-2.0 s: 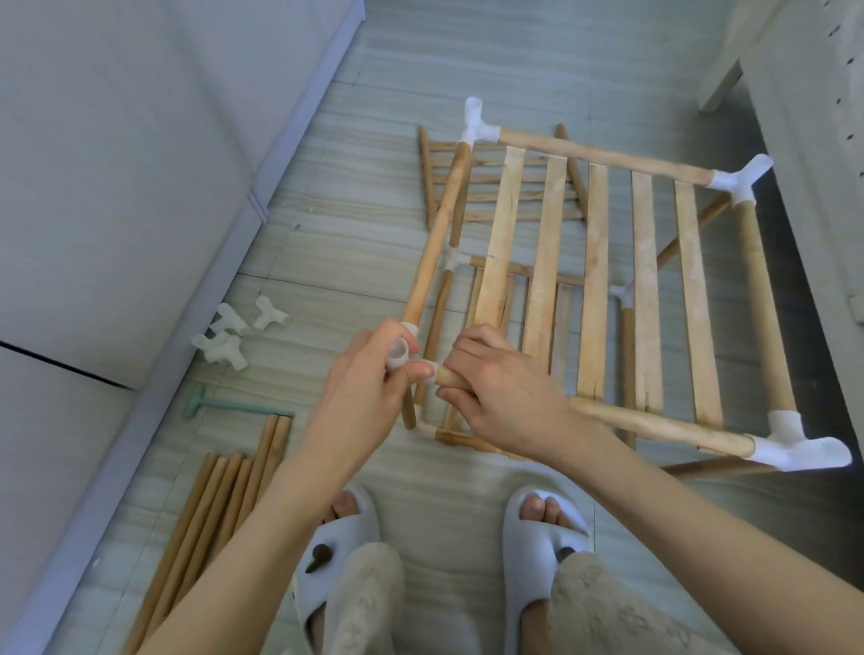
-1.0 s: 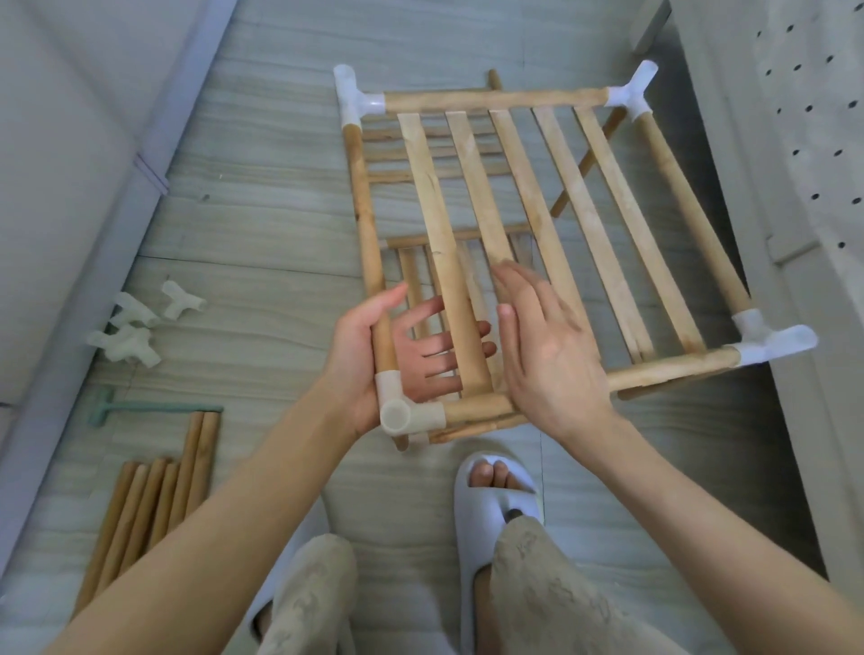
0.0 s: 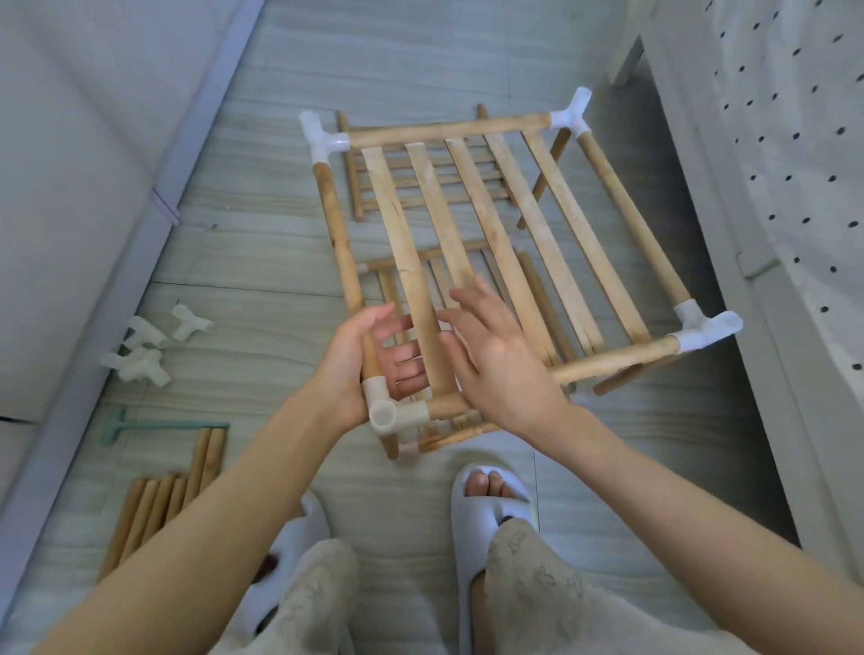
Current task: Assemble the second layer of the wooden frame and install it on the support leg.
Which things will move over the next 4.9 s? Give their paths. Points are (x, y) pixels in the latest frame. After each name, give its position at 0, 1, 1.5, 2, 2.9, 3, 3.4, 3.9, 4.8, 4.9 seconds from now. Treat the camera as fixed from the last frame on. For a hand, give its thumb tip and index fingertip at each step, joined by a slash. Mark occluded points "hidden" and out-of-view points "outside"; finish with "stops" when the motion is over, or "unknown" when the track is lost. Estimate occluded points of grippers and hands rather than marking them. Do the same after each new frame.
wooden slatted rack frame: (493, 257) (487, 243) (491, 257) (472, 259) (467, 264) (467, 256) (468, 276) (452, 255) (459, 229) (460, 232)
left hand: (404, 304)/(436, 318) (341, 236)/(365, 264) (373, 331)/(359, 315) (339, 261)/(383, 295) (336, 263)/(377, 294) (335, 270)/(377, 296) (350, 322)/(398, 362) (317, 349)/(322, 342) (393, 302)/(361, 288) (396, 300)/(363, 278)
right hand: (446, 335)/(443, 315) (348, 382)/(383, 357) (671, 318)/(680, 299) (621, 273)/(564, 328) (623, 258)/(561, 305) (612, 252)/(577, 292) (482, 314)/(526, 281) (473, 335)/(483, 264) (474, 316)/(487, 314) (492, 319)/(518, 311)

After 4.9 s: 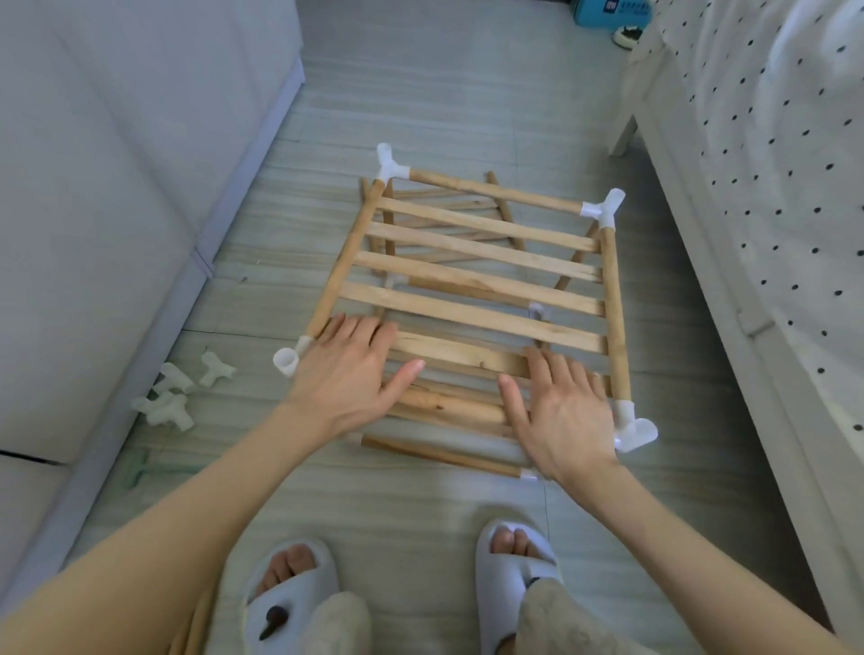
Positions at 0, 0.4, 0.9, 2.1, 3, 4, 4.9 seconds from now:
wooden slatted rack frame: (475, 297) (470, 290) (479, 292) (495, 281) (460, 279) (493, 294) (481, 316)
left hand: (416, 358)/(385, 335) (407, 346)/(379, 353) (476, 371)/(448, 353) (392, 358)/(406, 354) (498, 380)/(500, 385) (372, 391)/(388, 376) (26, 567)/(45, 509)
right hand: (505, 377)/(529, 368) (522, 359)/(550, 367) (581, 326)/(595, 300) (523, 366)/(521, 341) (554, 321)/(534, 311) (500, 404)/(478, 376) (130, 522)/(149, 475)

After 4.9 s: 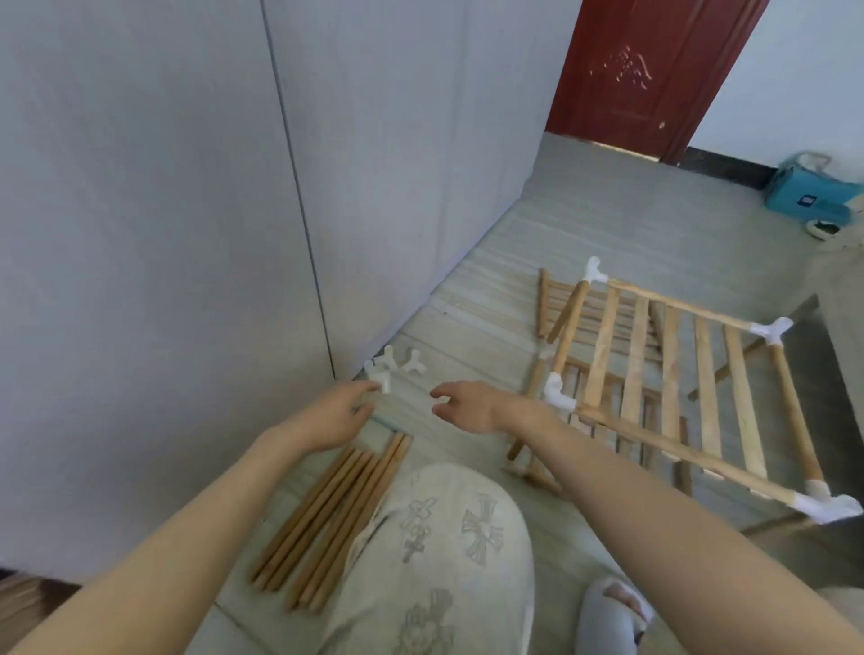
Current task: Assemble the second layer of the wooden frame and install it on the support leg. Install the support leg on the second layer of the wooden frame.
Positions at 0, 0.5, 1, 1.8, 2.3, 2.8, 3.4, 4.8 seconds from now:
wooden support rod: hidden hidden hidden (635, 306) (832, 318) (727, 301) (610, 295) (622, 317)
wooden support rod: hidden hidden hidden (609, 299) (763, 323) (760, 339) (767, 361) (753, 369)
wooden support rod: hidden hidden hidden (601, 290) (753, 311) (744, 314) (752, 349) (736, 361)
wooden support rod: hidden hidden hidden (592, 291) (750, 322) (733, 338) (737, 352) (725, 366)
left hand: (373, 402)/(377, 382) (354, 491)/(333, 453) (345, 496)/(334, 466) (631, 254)/(635, 202) (751, 278)/(743, 292) (672, 294)/(678, 287) (577, 298)/(580, 292) (586, 338)/(591, 319)
right hand: (433, 401)/(431, 388) (440, 489)/(437, 462) (443, 503)/(442, 483) (554, 345)/(556, 334) (691, 340)/(723, 351) (695, 357)/(707, 371) (726, 377)/(735, 373) (712, 391)/(712, 384)

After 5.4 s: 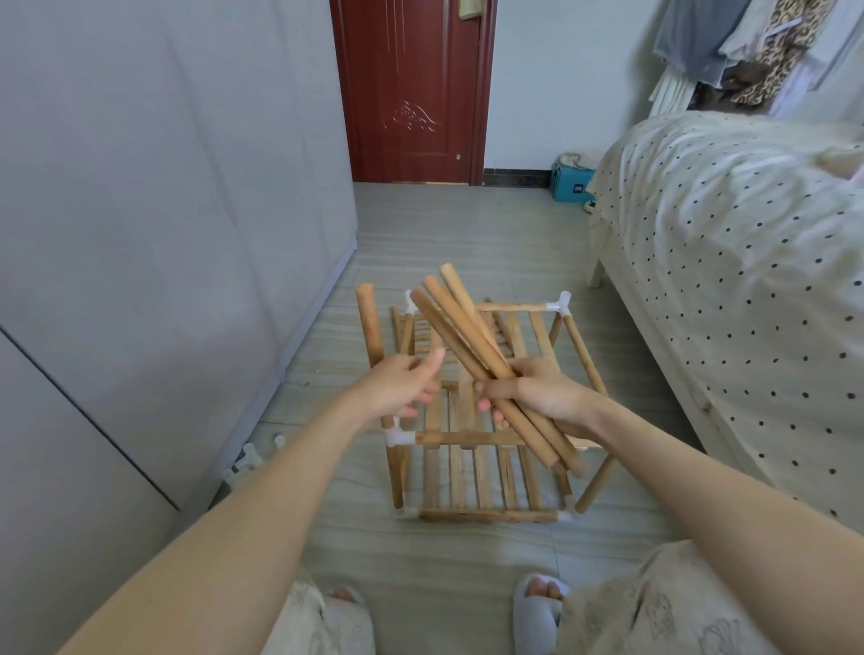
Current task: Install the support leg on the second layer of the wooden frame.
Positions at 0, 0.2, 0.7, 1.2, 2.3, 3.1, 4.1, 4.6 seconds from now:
wooden slatted rack frame: (479, 419) (479, 419) (479, 419) (479, 419) (479, 419) (515, 382) (457, 368) (455, 374)
wooden support rod: (502, 365) (514, 374) (665, 321) (700, 357) (689, 352) (655, 381) (332, 340) (332, 340)
wooden support rod: (497, 371) (499, 378) (513, 374) (516, 381) (500, 387) (454, 379) (377, 342) (281, 295)
wooden support rod: (483, 378) (482, 390) (498, 378) (502, 384) (488, 386) (441, 380) (361, 343) (253, 288)
left hand: (447, 350)/(440, 369) (476, 339)/(483, 337) (495, 334)/(494, 325) (504, 343)/(499, 337) (496, 349)/(495, 338) (451, 343)/(449, 332) (373, 308)/(378, 292) (250, 234)/(257, 224)
right hand: (475, 391)/(474, 396) (475, 395)/(462, 407) (614, 317)/(609, 361) (640, 378)/(649, 394) (634, 388)/(645, 399) (592, 368)/(621, 413) (486, 443)/(482, 428) (396, 377)/(401, 400)

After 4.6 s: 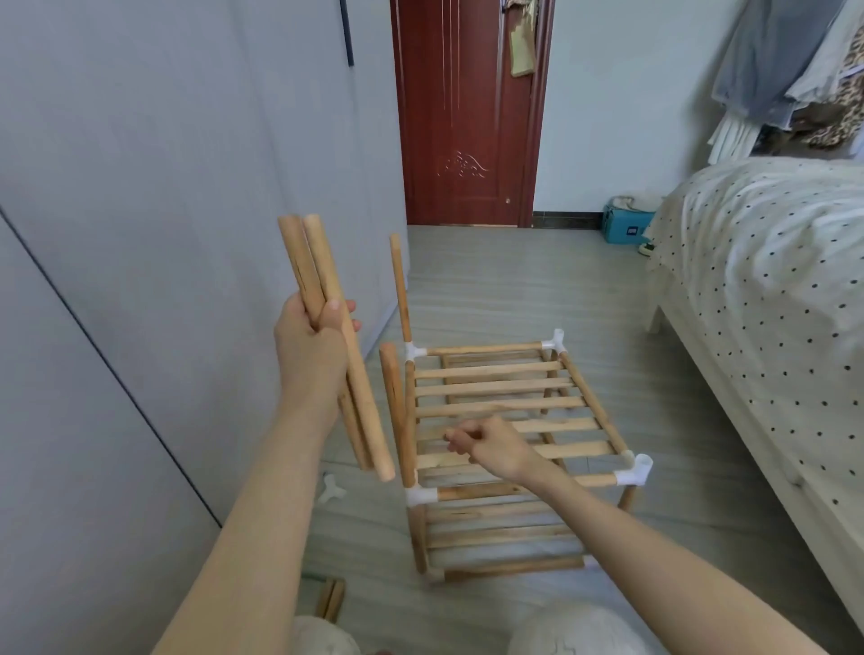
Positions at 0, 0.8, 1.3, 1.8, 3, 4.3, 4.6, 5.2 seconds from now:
wooden slatted rack frame: (506, 425) (506, 425) (506, 425) (506, 425) (470, 431) (478, 450) (478, 450) (482, 422)
wooden support rod: (348, 348) (635, 344) (710, 389) (675, 397) (366, 394) stops
wooden support rod: (327, 344) (463, 378) (507, 390) (494, 391) (427, 386) (391, 333) (511, 359) (695, 388)
left hand: (328, 296)/(334, 286) (466, 330)/(472, 316) (498, 342)/(509, 331) (486, 350)/(495, 338) (430, 349)/(440, 336) (389, 296)/(393, 281) (516, 322)/(519, 314) (483, 489)/(482, 450)
right hand: (452, 431)/(455, 454) (588, 391)/(595, 398) (660, 422)/(666, 426) (643, 439)/(658, 447) (501, 526)/(515, 504) (437, 403)/(424, 389) (506, 429)/(504, 422) (633, 421)/(634, 417)

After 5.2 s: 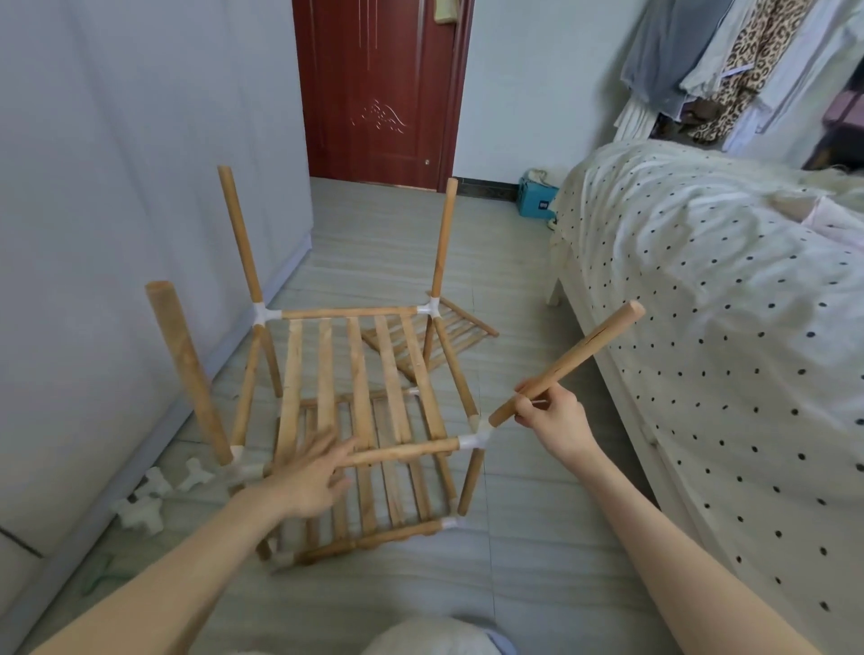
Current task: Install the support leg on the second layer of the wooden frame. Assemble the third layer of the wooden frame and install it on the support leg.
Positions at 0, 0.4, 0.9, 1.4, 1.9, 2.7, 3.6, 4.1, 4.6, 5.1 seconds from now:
wooden slatted rack frame: (362, 398) (360, 399) (360, 398) (377, 406) (415, 380) stops
wooden support rod: (564, 365) (519, 354) (517, 354) (531, 389) (569, 352) (561, 363) stops
white plastic three-way connector: (142, 513) (142, 513) (142, 513) (142, 513) (142, 513) (142, 513) (163, 527) (180, 409) (240, 243) (257, 214)
left hand: (356, 473)/(361, 429) (350, 496)/(363, 438) (349, 494)/(359, 439) (344, 504)/(366, 444) (368, 480)/(410, 414) (201, 545)/(219, 521) (163, 530)/(172, 506) (180, 416)/(183, 385) (254, 267)/(241, 228) (247, 212)/(237, 183)
right hand: (513, 396)/(513, 391) (490, 398)/(494, 402) (484, 403)/(490, 406) (492, 435)/(502, 443) (530, 401)/(530, 410) (271, 488)/(286, 494) (249, 554)/(251, 532) (216, 447)/(223, 460) (255, 256)/(259, 253) (282, 215)/(282, 194)

